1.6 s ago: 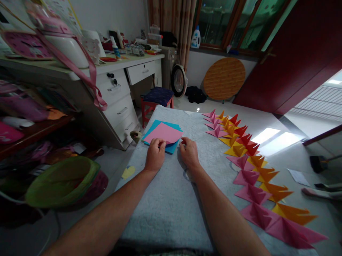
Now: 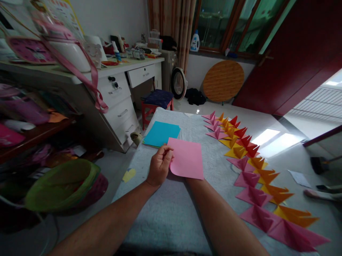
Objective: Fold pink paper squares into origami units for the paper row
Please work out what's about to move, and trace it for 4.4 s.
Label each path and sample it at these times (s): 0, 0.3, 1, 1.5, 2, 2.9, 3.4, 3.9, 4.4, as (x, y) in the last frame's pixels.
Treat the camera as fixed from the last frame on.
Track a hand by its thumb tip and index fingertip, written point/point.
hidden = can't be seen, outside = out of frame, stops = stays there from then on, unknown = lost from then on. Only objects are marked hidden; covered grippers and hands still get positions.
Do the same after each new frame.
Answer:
pink paper square: (185, 159) (191, 163) (196, 164) stops
left hand: (171, 152)/(173, 151) (178, 156)/(180, 157) (158, 146)/(153, 135) (157, 137)/(151, 131) (166, 147)/(155, 131) (169, 151)/(157, 130) (168, 150)/(156, 130) (165, 146)/(155, 130) (164, 142)/(156, 131)

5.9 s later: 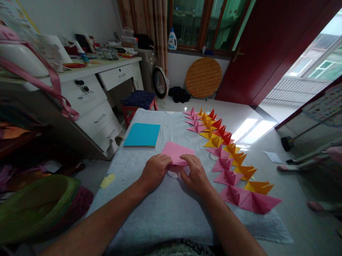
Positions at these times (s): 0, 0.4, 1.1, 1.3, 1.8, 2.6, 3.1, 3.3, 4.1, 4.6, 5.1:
pink paper square: (177, 156) (171, 163) (172, 162) (170, 163) (170, 165) (173, 172) (172, 164) stops
left hand: (171, 165)/(173, 166) (163, 171)/(165, 175) (159, 164)/(160, 152) (157, 164)/(160, 154) (157, 165)/(160, 155) (159, 175)/(164, 175) (164, 174)/(165, 176) (163, 169)/(164, 171) (159, 168)/(166, 165) stops
right hand: (183, 170)/(178, 160) (185, 173)/(179, 173) (184, 163)/(183, 159) (184, 164)/(184, 159) (184, 163)/(184, 161) (184, 175)/(183, 177) (183, 175)/(176, 172) (184, 167)/(182, 167) (184, 163)/(182, 164) stops

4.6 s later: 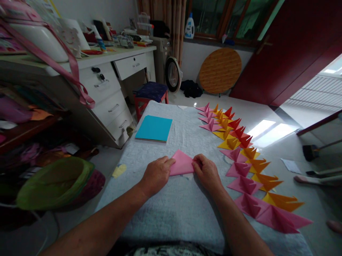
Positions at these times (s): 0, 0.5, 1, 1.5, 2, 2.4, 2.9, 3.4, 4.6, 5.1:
left hand: (167, 167)/(175, 164) (168, 166)/(174, 162) (167, 166)/(174, 161) (168, 166)/(174, 162) (175, 168)/(178, 166) (187, 192)/(186, 168) (190, 199)/(187, 171) (187, 193)/(188, 172) (169, 196)/(173, 179) (160, 196)/(164, 184)
right hand: (194, 163)/(193, 163) (194, 162)/(193, 162) (194, 161)/(192, 161) (194, 162)/(192, 162) (194, 162)/(192, 162) (194, 162)/(192, 161) (203, 161)/(201, 158) (178, 192)/(181, 168) (175, 196)/(175, 174) (199, 189)/(206, 170)

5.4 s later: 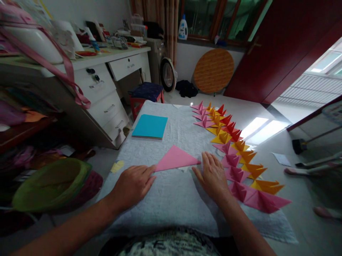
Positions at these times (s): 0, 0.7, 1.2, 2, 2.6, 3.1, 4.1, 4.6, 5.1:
pink paper square: (176, 159) (180, 157) (174, 146) (180, 159) (181, 158) stops
left hand: (155, 177)/(157, 169) (166, 166)/(166, 162) (162, 159)/(168, 162) (173, 168)/(173, 171) (173, 158)/(176, 152) (178, 161)/(179, 155) (184, 164)/(184, 155) stops
right hand: (194, 167)/(201, 155) (196, 159)/(192, 158) (194, 156)/(188, 150) (190, 172)/(182, 169) (191, 161)/(190, 155) (192, 161)/(188, 161) (192, 160)/(189, 159) stops

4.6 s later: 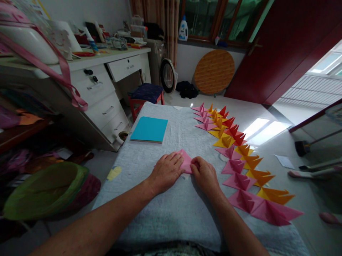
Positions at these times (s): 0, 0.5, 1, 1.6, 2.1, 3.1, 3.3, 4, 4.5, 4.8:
pink paper square: (184, 163) (184, 162) (184, 162) (182, 157) (178, 156) (176, 163) (176, 163) (180, 163) stops
left hand: (184, 170)/(184, 159) (186, 171)/(184, 159) (187, 174)/(184, 161) (185, 173)/(184, 161) (185, 179)/(186, 164) (160, 189)/(160, 173) (155, 184)/(153, 171) (170, 190)/(169, 173) (161, 189)/(158, 173) (161, 189)/(158, 173)
right hand: (194, 165)/(191, 165) (194, 165)/(191, 164) (193, 165)/(190, 163) (183, 169)/(180, 161) (182, 162)/(181, 161) (182, 168)/(181, 160) (181, 168)/(181, 161) (187, 170)/(184, 152) (205, 173)/(200, 156) (210, 176)/(202, 158)

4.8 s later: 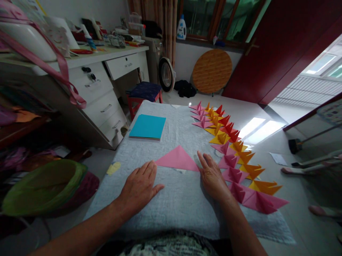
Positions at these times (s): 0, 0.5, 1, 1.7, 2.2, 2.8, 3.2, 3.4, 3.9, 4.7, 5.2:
pink paper square: (178, 160) (178, 158) (176, 162) (176, 151) (180, 153) (179, 159) stops
left hand: (159, 183)/(156, 168) (169, 169)/(170, 152) (171, 165)/(171, 148) (166, 159)/(168, 162) (168, 171)/(176, 157) (171, 167)/(173, 169) (170, 160)/(171, 155) (168, 160)/(168, 149) (167, 158)/(170, 153) (166, 158)/(168, 157) (163, 159)/(167, 156)
right hand: (206, 170)/(198, 153) (189, 161)/(191, 149) (190, 160)/(186, 160) (190, 160)/(183, 159) (196, 160)/(195, 159) (193, 168)/(192, 169) (192, 159)/(193, 164) (192, 160)/(192, 160) (192, 159)/(195, 152) stops

